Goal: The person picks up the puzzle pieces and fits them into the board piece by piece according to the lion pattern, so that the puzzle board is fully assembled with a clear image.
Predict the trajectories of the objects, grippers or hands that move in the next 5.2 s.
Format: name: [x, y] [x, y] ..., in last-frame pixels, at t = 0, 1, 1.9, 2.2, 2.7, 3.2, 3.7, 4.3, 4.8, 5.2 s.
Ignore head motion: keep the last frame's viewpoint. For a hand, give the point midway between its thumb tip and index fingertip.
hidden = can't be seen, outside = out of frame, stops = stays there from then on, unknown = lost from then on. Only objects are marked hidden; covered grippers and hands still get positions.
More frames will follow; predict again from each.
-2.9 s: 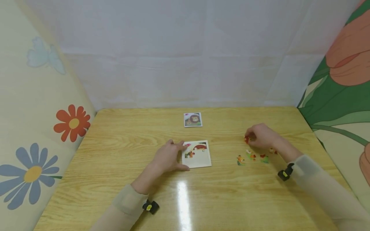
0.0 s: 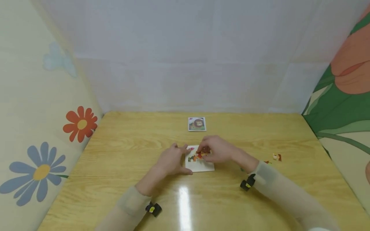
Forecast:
yellow and red lion face puzzle piece: [277, 157] [277, 157] [277, 157] [277, 157] [277, 157] [277, 157] [276, 157] [276, 158] [273, 153] [265, 148]
right hand: [189, 154] [188, 157] [204, 143] [220, 138] [245, 139] [259, 145] [262, 157] [262, 158] [260, 154] [251, 149]

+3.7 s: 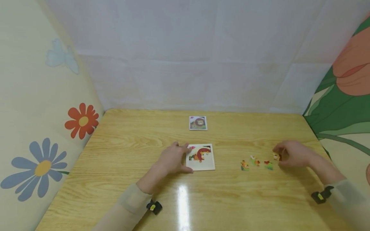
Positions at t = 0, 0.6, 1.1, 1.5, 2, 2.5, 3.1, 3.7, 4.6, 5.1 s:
yellow and red lion face puzzle piece: [277, 157] [277, 158] [274, 153] [266, 148] [252, 141] [229, 144] [210, 150] [207, 154] stops
right hand: [262, 156] [263, 158] [260, 153] [252, 148] [237, 142] [217, 145] [199, 151] [196, 154] [195, 157] [195, 158]

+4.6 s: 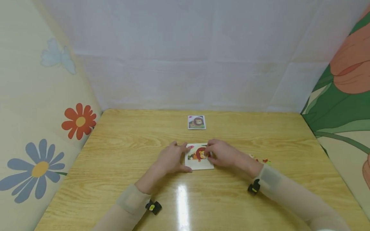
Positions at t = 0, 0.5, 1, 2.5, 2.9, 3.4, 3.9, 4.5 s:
orange and dark green puzzle piece: hidden hidden hidden [243, 163] [243, 162] [236, 157] [220, 149] [205, 154]
right hand: [194, 156] [194, 157] [195, 158] [229, 163] [230, 163] [224, 156] [206, 151] [193, 154]

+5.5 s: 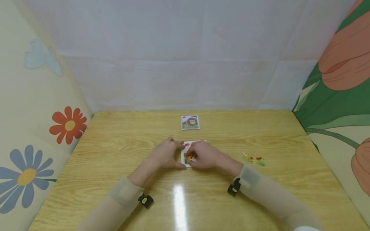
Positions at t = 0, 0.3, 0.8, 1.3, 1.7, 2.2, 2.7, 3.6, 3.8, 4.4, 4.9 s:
green, orange and white puzzle piece: [248, 158] [248, 158] [248, 158] [248, 158] [248, 158] [248, 158] [248, 158] [247, 156] [245, 156] [245, 156] [233, 147]
right hand: [176, 158] [176, 160] [176, 159] [176, 158] [189, 145] [217, 133] [231, 136] [233, 158] [230, 158] [232, 157] [220, 149]

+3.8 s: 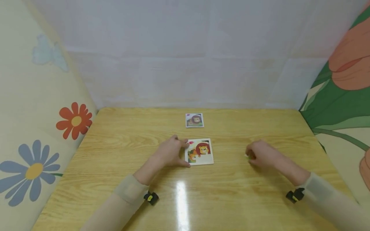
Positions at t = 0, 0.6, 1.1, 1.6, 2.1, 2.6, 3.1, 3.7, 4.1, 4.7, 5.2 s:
green, orange and white puzzle piece: [250, 156] [250, 155] [238, 147] [217, 146] [200, 154] [199, 158] stops
right hand: [234, 157] [236, 156] [224, 148] [203, 147] [189, 154] [188, 158] [187, 159] [186, 158] [186, 156] [200, 144] [223, 139]

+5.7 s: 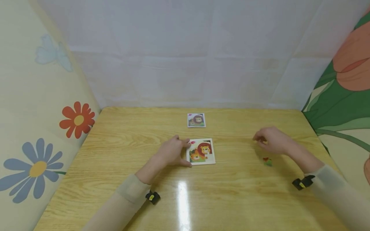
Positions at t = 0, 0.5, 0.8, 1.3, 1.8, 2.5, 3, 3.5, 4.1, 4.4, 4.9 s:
light green puzzle piece with red tip: [268, 161] [268, 161] [268, 161] [267, 160] [267, 160] [258, 149] [245, 144] [232, 142] [216, 151] [210, 155] [210, 157]
right hand: [242, 141] [253, 149] [254, 154] [251, 161] [252, 161] [243, 149] [229, 143] [217, 142] [202, 151] [198, 156] [197, 157]

